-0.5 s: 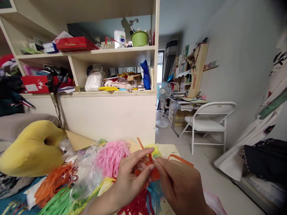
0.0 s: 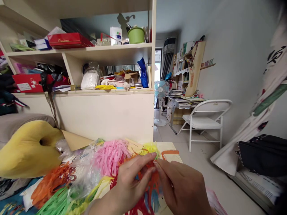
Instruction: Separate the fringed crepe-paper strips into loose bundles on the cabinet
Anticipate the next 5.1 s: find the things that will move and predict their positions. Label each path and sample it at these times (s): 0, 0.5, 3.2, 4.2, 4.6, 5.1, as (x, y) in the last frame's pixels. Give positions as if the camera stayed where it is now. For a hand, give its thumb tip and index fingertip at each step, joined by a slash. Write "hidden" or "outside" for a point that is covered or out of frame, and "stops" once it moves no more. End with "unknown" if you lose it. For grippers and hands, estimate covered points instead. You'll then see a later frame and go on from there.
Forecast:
orange crepe-paper bundle: (147, 173) (146, 177) (131, 162) stops
blue crepe-paper bundle: (153, 197) (153, 197) (151, 154) (150, 179) (146, 179) (145, 176)
thin white tie: (156, 161) (158, 167) hidden (167, 166) (154, 167) hidden
left hand: (151, 167)/(156, 156) (152, 172)/(160, 160) (148, 133)/(147, 134) (155, 167)/(155, 156) (152, 169)/(156, 161) (154, 172)/(158, 160)
right hand: (160, 166)/(157, 175) (164, 173)/(160, 183) unknown

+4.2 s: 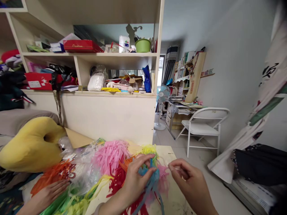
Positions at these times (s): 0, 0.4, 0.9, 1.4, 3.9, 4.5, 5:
blue crepe-paper bundle: (150, 176) (147, 176) (146, 173) (137, 172) (143, 167) stops
red crepe-paper bundle: (119, 181) (119, 181) (119, 181) (119, 181) (119, 181) (138, 196) (138, 179)
thin white tie: (166, 165) (154, 166) hidden hidden hidden hidden hidden
left hand: (155, 166)/(155, 155) (152, 167)/(156, 160) (154, 170)/(158, 159) (156, 171)/(162, 161) (135, 176)/(138, 180) (151, 176)/(148, 176) (140, 151)/(137, 145)
right hand: (168, 166)/(167, 170) (156, 168)/(155, 173) (160, 168)/(158, 173) (161, 168)/(158, 163) unknown

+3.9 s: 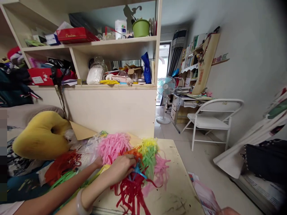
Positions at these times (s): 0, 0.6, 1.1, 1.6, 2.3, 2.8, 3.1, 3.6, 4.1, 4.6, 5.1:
red crepe-paper bundle: (132, 188) (131, 186) (126, 168) (134, 173) (142, 183) (143, 183) (144, 185) (147, 189) (145, 193) (144, 191) (145, 185)
thin white tie: hidden hidden hidden (142, 161) (143, 171) (145, 171) stops
left hand: (134, 167)/(136, 171) (150, 168)/(147, 167) (136, 144)/(134, 137) (139, 163)/(141, 152) (142, 172)/(145, 165) (144, 174)/(147, 166) (146, 175)/(150, 167) (148, 176)/(152, 169) (144, 177)/(151, 170) (142, 176)/(144, 173) (143, 176)/(146, 175)

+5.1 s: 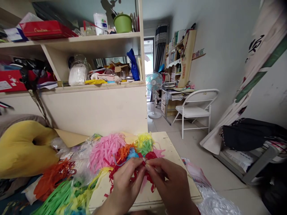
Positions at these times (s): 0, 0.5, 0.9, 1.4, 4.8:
red crepe-paper bundle: (146, 172) (147, 174) (147, 175) (146, 176) (114, 177)
small pink crepe-paper bundle: (158, 153) (158, 153) (158, 153) (158, 153) (157, 163)
left hand: (143, 166)/(145, 165) (143, 161)/(142, 156) (143, 162)/(143, 157) (145, 166)/(148, 163) (166, 151)/(165, 148)
right hand: (150, 164)/(147, 167) (153, 161)/(148, 162) (151, 161)/(146, 160) (145, 164)/(144, 152) unknown

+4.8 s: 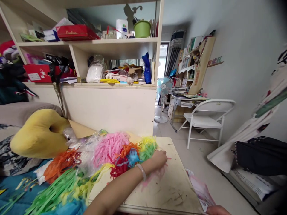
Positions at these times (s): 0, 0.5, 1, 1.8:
small pink crepe-paper bundle: (158, 170) (144, 146) (147, 167) (155, 179)
left hand: (169, 159)/(168, 155) (133, 117)/(136, 118) (150, 155)/(149, 142) (150, 183)/(151, 169)

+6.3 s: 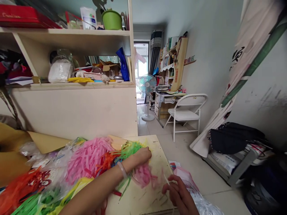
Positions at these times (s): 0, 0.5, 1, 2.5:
yellow crepe-paper bundle: (142, 147) (140, 145) (130, 176) outside
left hand: (156, 158)/(156, 155) (142, 134)/(141, 134) (133, 154)/(130, 154) (127, 206)/(128, 185)

